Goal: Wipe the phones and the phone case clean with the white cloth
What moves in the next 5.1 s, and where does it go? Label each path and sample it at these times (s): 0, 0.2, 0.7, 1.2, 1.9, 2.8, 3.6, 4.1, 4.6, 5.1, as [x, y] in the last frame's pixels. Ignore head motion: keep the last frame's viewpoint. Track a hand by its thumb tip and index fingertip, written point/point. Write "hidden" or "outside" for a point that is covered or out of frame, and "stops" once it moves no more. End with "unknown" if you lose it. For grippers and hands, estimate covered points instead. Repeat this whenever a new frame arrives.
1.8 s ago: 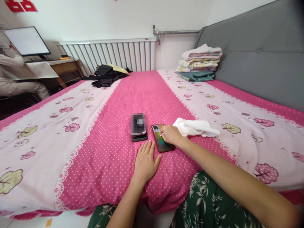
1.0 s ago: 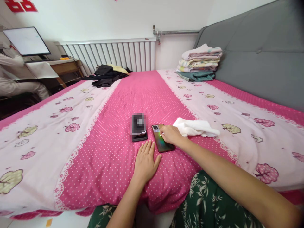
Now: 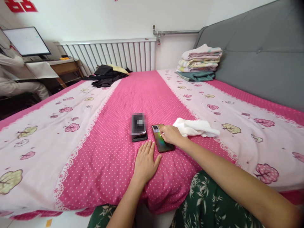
right hand: [162, 134]/[161, 135] [163, 134]/[161, 135] [163, 134]/[161, 135] [162, 134]/[161, 135] [162, 134]/[161, 135] [163, 134]/[161, 135] [163, 135]/[162, 137] [167, 143]/[165, 145] [163, 132]/[162, 130] [168, 141]/[165, 138]

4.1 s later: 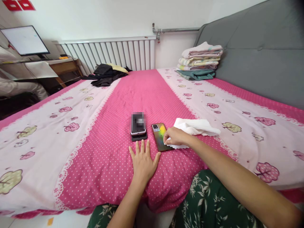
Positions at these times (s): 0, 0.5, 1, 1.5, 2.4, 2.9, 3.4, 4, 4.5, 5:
right hand: [167, 143]/[165, 144] [163, 131]/[161, 130] [167, 140]/[165, 137] [167, 135]/[164, 135] [167, 138]/[164, 138] [163, 134]/[164, 132] [161, 130]/[163, 127] unknown

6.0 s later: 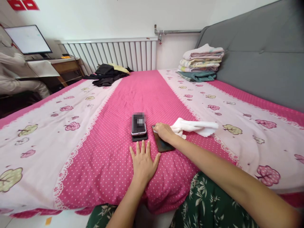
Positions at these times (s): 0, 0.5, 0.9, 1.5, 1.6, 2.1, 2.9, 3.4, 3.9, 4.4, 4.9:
right hand: [154, 133]/[155, 129] [155, 134]/[155, 130] [157, 135]/[158, 131] [158, 134]/[159, 129] [158, 134]/[159, 129] [155, 135]/[157, 133] [156, 132]/[158, 128] [157, 132]/[157, 128] [159, 131]/[156, 129] [164, 125]/[162, 126] [163, 129]/[165, 126]

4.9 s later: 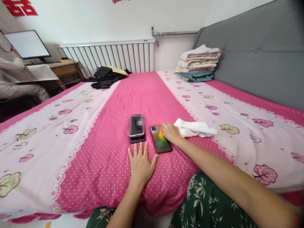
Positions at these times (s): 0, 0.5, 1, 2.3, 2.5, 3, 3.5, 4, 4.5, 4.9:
white cloth: [192, 129] [190, 128] [185, 128] [185, 128] [185, 128] [185, 128] [186, 124] [200, 82] [190, 123] [190, 122]
left hand: [156, 154]/[147, 143] [152, 153]/[145, 145] [150, 153]/[145, 146] [148, 152]/[145, 146] [148, 152]/[145, 146] [148, 152]/[145, 146] [148, 152]/[147, 147] [156, 127]/[155, 133] [153, 117]/[158, 126] [156, 114]/[163, 120]
right hand: [161, 130]/[163, 127] [163, 132]/[162, 125] [172, 151]/[173, 135] [172, 144]/[172, 138] [172, 144]/[171, 139] [171, 145]/[170, 139] [174, 126]/[174, 124] [200, 75]/[195, 69] [164, 121]/[164, 123] unknown

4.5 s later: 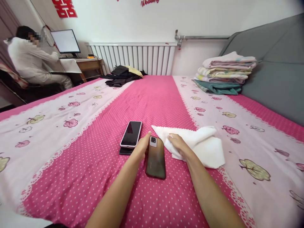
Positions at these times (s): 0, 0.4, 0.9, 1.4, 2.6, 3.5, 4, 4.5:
left hand: [152, 130]/[156, 141] [157, 127]/[163, 135] [157, 130]/[167, 138] [157, 129]/[172, 140] [151, 126]/[167, 139] unknown

